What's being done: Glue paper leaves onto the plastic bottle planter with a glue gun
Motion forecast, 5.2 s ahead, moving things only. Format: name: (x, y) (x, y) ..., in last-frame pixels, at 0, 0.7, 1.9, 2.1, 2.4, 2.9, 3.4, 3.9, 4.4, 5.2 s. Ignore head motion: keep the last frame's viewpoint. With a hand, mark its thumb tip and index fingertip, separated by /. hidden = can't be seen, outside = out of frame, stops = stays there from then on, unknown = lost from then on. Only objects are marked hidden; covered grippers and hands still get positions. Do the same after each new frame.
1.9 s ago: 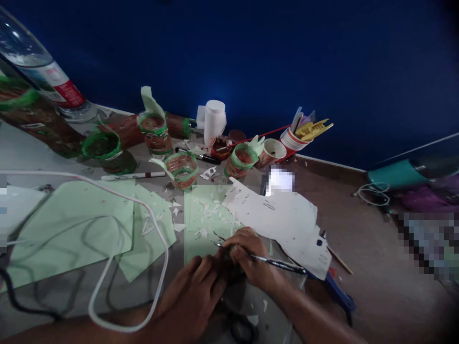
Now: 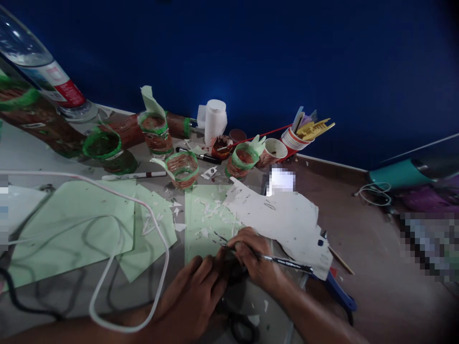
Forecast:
left hand: (228, 307)/(228, 267) (223, 312)/(221, 267) (216, 294)/(226, 259) (216, 295)/(224, 260) (220, 296)/(222, 259) stops

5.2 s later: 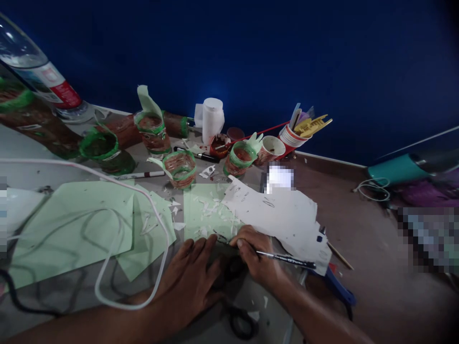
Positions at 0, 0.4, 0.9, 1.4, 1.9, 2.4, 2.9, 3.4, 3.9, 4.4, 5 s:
black pen: (272, 255) (272, 254) (273, 253) (272, 255) (276, 250) (277, 248) (275, 248) (274, 248) (275, 248) (276, 249) (276, 244)
left hand: (222, 293)/(222, 258) (224, 293)/(220, 259) (222, 292)/(221, 258) (223, 293)/(221, 259) (223, 291)/(216, 263) (225, 290)/(218, 265) (225, 289)/(227, 266) (226, 292)/(224, 264) (227, 293)/(228, 263) (226, 290)/(234, 287) (228, 281)/(231, 285)
right hand: (239, 238)/(231, 250) (239, 238)/(232, 251) (240, 239)/(233, 252) (239, 239)/(233, 250) (243, 236)/(235, 249) (245, 234)/(236, 246) (244, 234)/(236, 245) (244, 234)/(236, 244) (246, 232)/(235, 243) (247, 233)/(237, 243) (248, 231)/(240, 241)

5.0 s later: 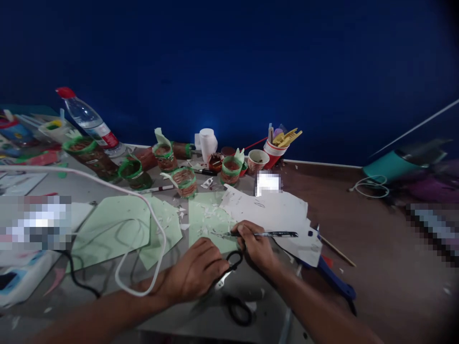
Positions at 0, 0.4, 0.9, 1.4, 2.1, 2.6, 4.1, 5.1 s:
black pen: (263, 234) (261, 233) (261, 233) (260, 232) (258, 237) (244, 243) (247, 239) (255, 223)
left hand: (222, 263)/(226, 269) (197, 240)/(203, 239) (162, 222)/(164, 218) (156, 213)/(157, 208) (175, 222)/(176, 217) (195, 219)/(197, 215) (207, 208)/(206, 210) (205, 207)/(207, 205)
right hand: (239, 224)/(234, 235) (237, 225)/(233, 235) (239, 224)/(234, 236) (239, 223)/(234, 236) (236, 232)/(229, 228) (239, 230)/(236, 208) (240, 229)/(238, 211) (253, 215)/(250, 197)

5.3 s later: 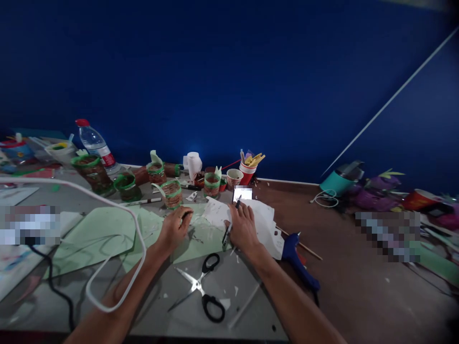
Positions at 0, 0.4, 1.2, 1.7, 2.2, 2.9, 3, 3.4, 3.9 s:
black pen: (229, 227) (228, 228) (222, 234) (225, 233) (225, 229) (218, 245) stops
left hand: (190, 214)/(193, 214) (193, 216)/(196, 215) (193, 216)/(196, 214) (194, 217)/(197, 216) (186, 213)/(190, 213) (189, 227)/(194, 228) (191, 231)/(196, 230) (190, 238)/(195, 234) (191, 237)/(194, 235)
right hand: (229, 220)/(229, 205) (225, 226)/(225, 209) (221, 231)/(218, 213) (219, 232)/(219, 213) (228, 222)/(225, 207) (213, 235)/(208, 225) stops

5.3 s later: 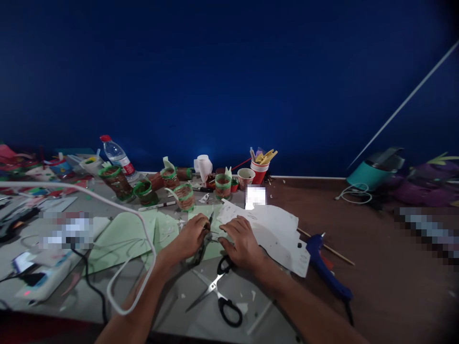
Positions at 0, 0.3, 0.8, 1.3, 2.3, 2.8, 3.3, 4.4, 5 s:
small green paper leaf with pen marks: (215, 237) (216, 236) (220, 231) (221, 230) (224, 227) (216, 242) (216, 238) (225, 225) (227, 223)
brown bottle planter with green rim and paper leaves: (184, 196) (184, 196) (184, 196) (184, 196) (195, 212) (202, 213) (209, 215) (217, 219) (220, 222)
left hand: (205, 228)/(210, 231) (208, 230)/(212, 234) (191, 212)/(192, 214) (187, 205)/(169, 193) (188, 205)/(198, 202) unknown
right hand: (220, 237)/(219, 230) (222, 235)/(222, 239) (227, 229)/(227, 236) (228, 228)/(226, 235) (233, 226)/(229, 229) (224, 241)/(220, 245) (226, 239)/(221, 243) (235, 225)/(231, 230) (236, 225)/(232, 229)

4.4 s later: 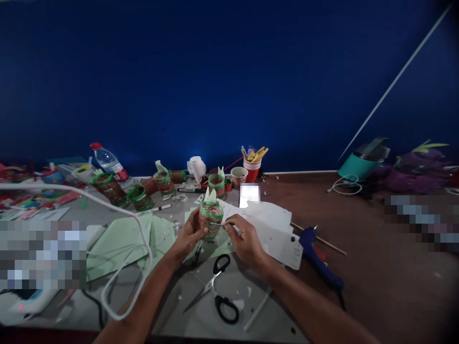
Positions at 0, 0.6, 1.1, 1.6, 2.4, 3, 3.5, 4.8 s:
small green paper leaf with pen marks: (218, 225) (220, 223) (220, 223) (213, 237) (221, 222) hidden hidden hidden
brown bottle planter with green rim and paper leaves: (210, 220) (213, 222) (211, 220) (200, 214) (209, 219) (212, 223) stops
left hand: (208, 227)/(205, 207) (210, 231)/(207, 208) (208, 225)/(206, 207) (198, 216)/(198, 206) (211, 227)/(201, 207) (217, 234)/(202, 212) stops
right hand: (228, 224)/(224, 230) (229, 224)/(226, 228) (230, 223)/(226, 228) (221, 234)/(221, 239) (225, 223)/(222, 222) (227, 225)/(223, 223) (226, 226)/(226, 228) (222, 223)/(227, 224)

